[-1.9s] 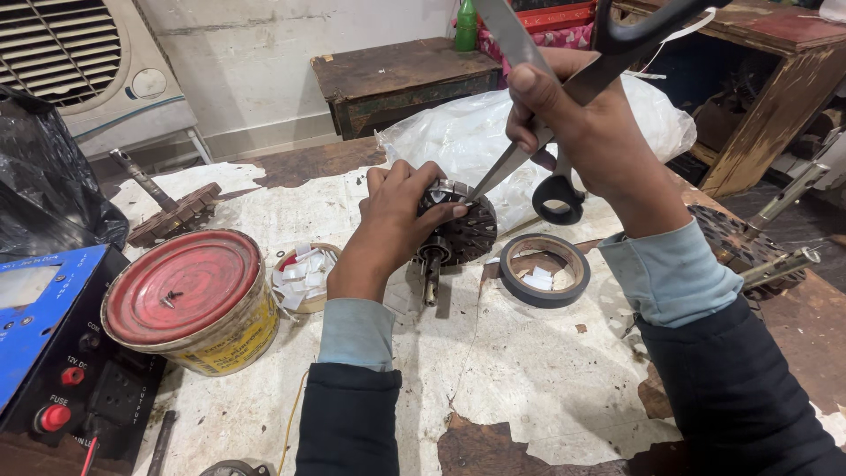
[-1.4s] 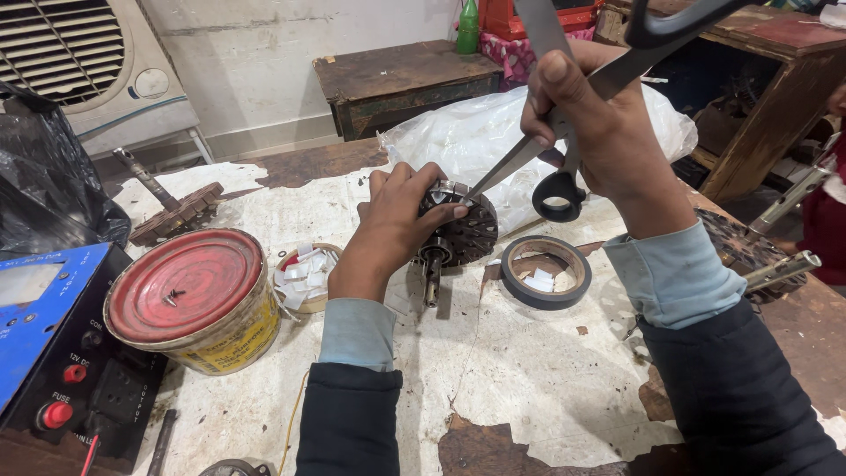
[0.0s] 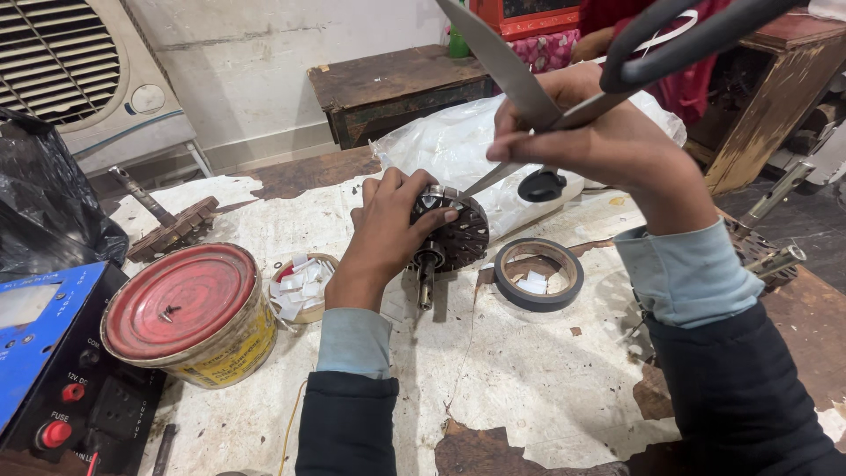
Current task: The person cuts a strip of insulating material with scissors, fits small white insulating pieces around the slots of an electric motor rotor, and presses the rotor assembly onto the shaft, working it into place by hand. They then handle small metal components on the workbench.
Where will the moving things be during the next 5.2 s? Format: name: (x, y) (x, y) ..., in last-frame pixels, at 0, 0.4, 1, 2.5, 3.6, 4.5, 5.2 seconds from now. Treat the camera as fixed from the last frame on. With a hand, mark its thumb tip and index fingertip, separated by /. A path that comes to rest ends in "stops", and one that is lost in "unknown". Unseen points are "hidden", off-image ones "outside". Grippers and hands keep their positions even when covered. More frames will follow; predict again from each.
large black-handled scissors: (560, 116) (564, 116) (569, 106) (522, 82) (555, 90) (511, 72) (526, 80)
left hand: (459, 219)/(434, 196) (453, 216)/(428, 193) (457, 217)/(431, 194) (454, 213)/(424, 187) (454, 200)/(425, 182) (459, 200)/(427, 180) (448, 190)/(429, 179)
right hand: (491, 159)/(498, 151) (507, 150)/(510, 139) (522, 136)/(501, 133) (520, 59)/(513, 98) (550, 65)/(566, 45) (506, 79)/(502, 52) (508, 88)/(520, 71)

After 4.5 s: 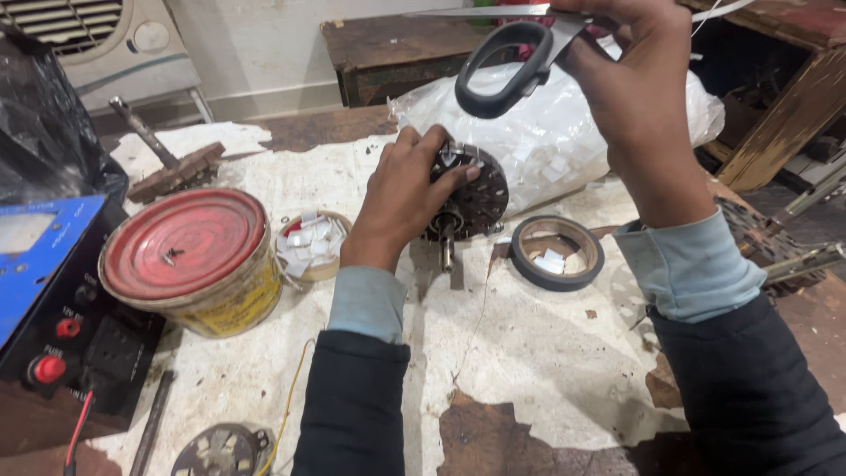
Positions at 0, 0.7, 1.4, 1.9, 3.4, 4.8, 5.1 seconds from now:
large black-handled scissors: (555, 33) (571, 43) (559, 78) (556, 88) (545, 83) (565, 71) (568, 142)
left hand: (478, 172)/(446, 149) (467, 161)/(447, 148) (465, 164)/(440, 153) (460, 164)/(436, 153) (447, 165)/(437, 153) (469, 174)/(436, 159) (463, 168)/(434, 153)
right hand: (548, 41)/(548, 9) (545, 54)/(561, 35) (523, 82)/(547, 63) (535, 83)/(560, 63) (552, 82)/(543, 72) (531, 84)/(543, 83) (540, 136)/(562, 131)

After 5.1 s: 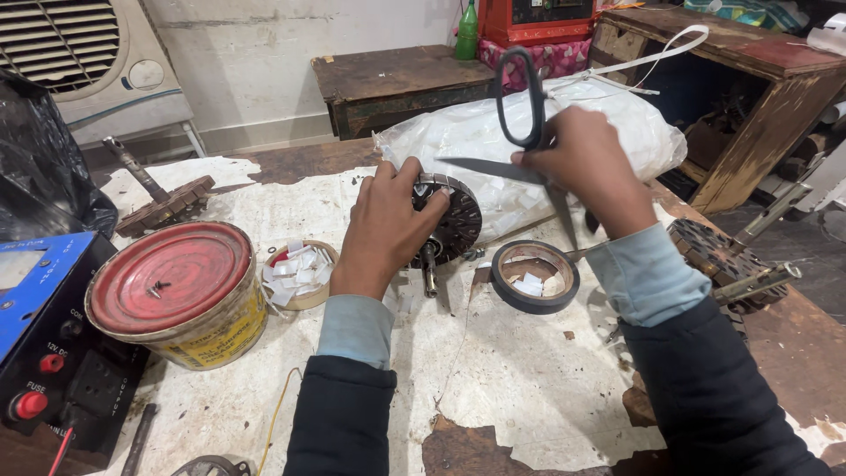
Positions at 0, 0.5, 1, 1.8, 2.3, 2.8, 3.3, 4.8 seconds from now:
large black-handled scissors: (542, 169) (510, 217) stops
slotted motor rotor with shaft: (436, 222) (436, 228) (436, 226) (432, 229) (421, 220) (413, 216) (401, 217) (427, 243)
small white insulating piece: (426, 184) (424, 184) (430, 189) (434, 190) (397, 304) (397, 304) (401, 305) hidden
left hand: (445, 195)/(417, 182) (445, 198)/(415, 172) (433, 198)/(417, 177) (430, 197)/(420, 175) (412, 186)/(393, 174) (395, 180)/(384, 167) (392, 160)/(365, 141) (435, 170)/(420, 178)
right hand: (518, 163)/(538, 158) (440, 194)/(427, 177) (443, 214)/(432, 191) (443, 216)/(431, 195) (437, 202)/(425, 178) (434, 208)/(443, 167) (428, 296)/(410, 293) (421, 346)/(416, 325)

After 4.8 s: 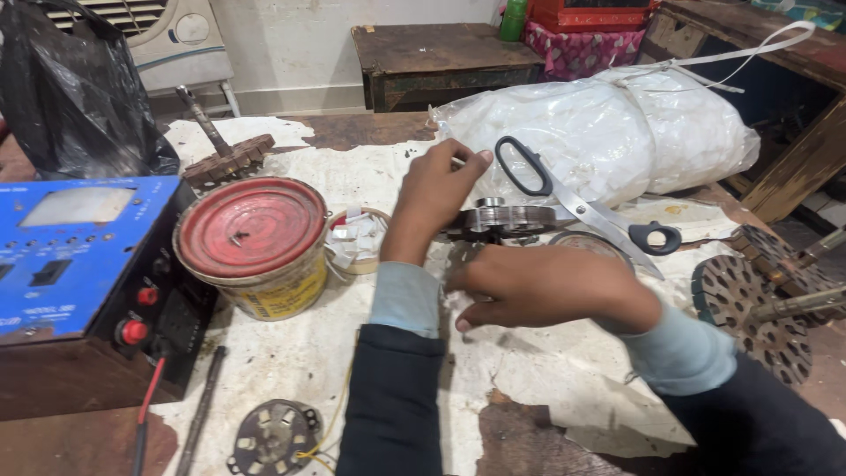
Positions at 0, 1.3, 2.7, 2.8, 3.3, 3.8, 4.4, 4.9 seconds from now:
left hand: (493, 152)/(472, 159) (307, 91)/(307, 91) (364, 80)/(369, 76) (364, 78)/(366, 71) (380, 88)/(381, 86) (397, 103)/(392, 101) (423, 138)/(414, 133) (404, 155)/(394, 145)
right hand: (466, 325)/(459, 304) (372, 223)/(360, 212) (395, 217)/(392, 211) (396, 213)/(390, 203) (388, 238)/(385, 221) (372, 260)/(371, 209) (373, 249)/(365, 210) (384, 214)/(382, 199)

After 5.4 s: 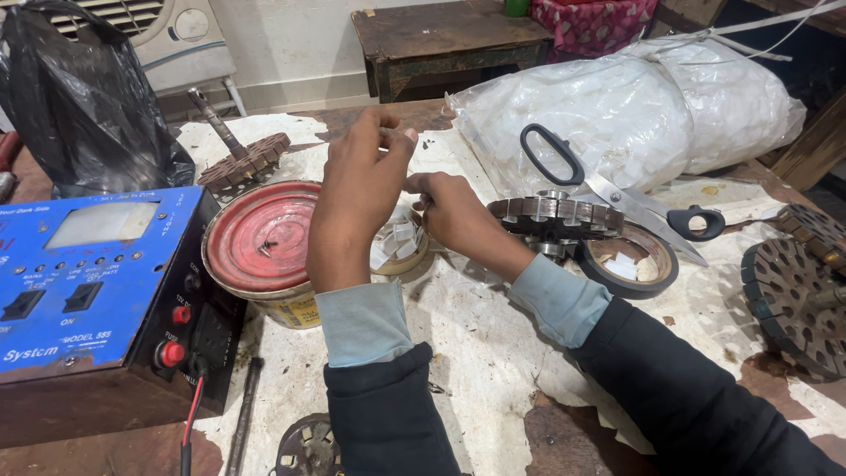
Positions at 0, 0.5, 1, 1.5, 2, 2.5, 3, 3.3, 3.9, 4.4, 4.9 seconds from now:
small white insulating piece: hidden hidden hidden hidden (511, 110) (525, 96) (517, 101) (511, 106) (534, 81) (533, 80) (549, 86)
left hand: (406, 131)/(392, 125) (411, 133)/(396, 125) (402, 123)/(390, 117) (386, 112)/(380, 112) (517, 86)/(506, 107) (516, 100)/(518, 97) (503, 98)/(498, 86) (498, 103)/(492, 92) (520, 85)/(530, 69) (524, 80)/(524, 81) (552, 100)/(545, 79)
right hand: (426, 206)/(409, 186) (411, 238)/(408, 226) (407, 247)/(408, 230) (410, 181)/(402, 171) (518, 112)/(507, 99) (540, 107)/(530, 78) (529, 117)/(527, 61) (522, 130)/(520, 80) (540, 89)/(551, 75) (538, 98)/(536, 86) (560, 96)/(559, 85)

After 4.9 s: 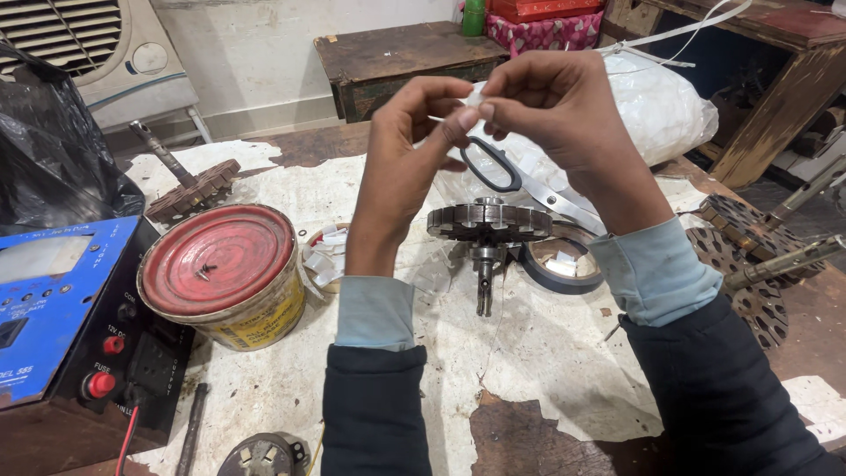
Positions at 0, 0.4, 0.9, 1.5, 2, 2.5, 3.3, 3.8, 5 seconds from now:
slotted motor rotor with shaft: (489, 225) (497, 226) (474, 209) (448, 200) (434, 197) stops
small white insulating piece: (476, 99) (527, 72) (495, 106) (464, 147) (449, 155) (454, 155) (454, 156) (444, 155) (447, 160)
left hand: (478, 112)/(473, 93) (515, 235)/(510, 165) (463, 190)/(476, 163) (420, 166)/(428, 147) (397, 168)/(407, 145) (413, 148)/(415, 144) (412, 149)/(427, 143) (411, 147)/(427, 138) (448, 166)/(418, 147)
right hand: (487, 108)/(486, 98) (530, 75)/(533, 70) (495, 107)/(496, 106) (468, 142)/(469, 143) (455, 155)/(457, 155) (460, 154)/(464, 155) (461, 155)/(466, 157) (448, 153)/(457, 158) (452, 161)/(442, 142)

